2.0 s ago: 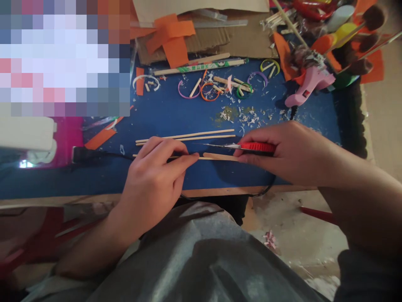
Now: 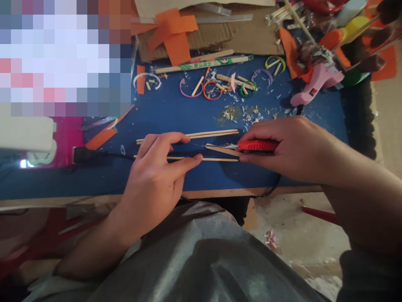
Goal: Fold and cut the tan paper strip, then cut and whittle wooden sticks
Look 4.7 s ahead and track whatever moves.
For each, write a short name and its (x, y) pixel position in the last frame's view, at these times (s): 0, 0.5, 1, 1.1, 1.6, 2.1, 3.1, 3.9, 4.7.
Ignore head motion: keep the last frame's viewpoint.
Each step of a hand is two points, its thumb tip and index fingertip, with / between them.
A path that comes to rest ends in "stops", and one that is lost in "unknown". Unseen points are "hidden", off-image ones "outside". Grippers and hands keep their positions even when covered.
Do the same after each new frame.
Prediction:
red utility knife: (250, 145) (249, 148) (248, 151) (248, 151) (247, 151) (247, 151) (298, 147) (258, 194) (245, 195)
left hand: (183, 161)/(201, 158) (188, 160)/(203, 161) (190, 161)/(200, 164) (190, 161)/(201, 163) (190, 161)/(201, 163) (190, 161)/(201, 162) (186, 160)/(207, 156) (186, 159)/(206, 154) (192, 159)/(207, 155)
right hand: (238, 156)/(236, 152) (236, 156)/(234, 157) (238, 157)/(232, 159) (239, 157)/(232, 158) (237, 157)/(232, 160) (240, 155)/(234, 158) (285, 169)/(276, 127) (261, 214)/(256, 174) (241, 212)/(242, 169)

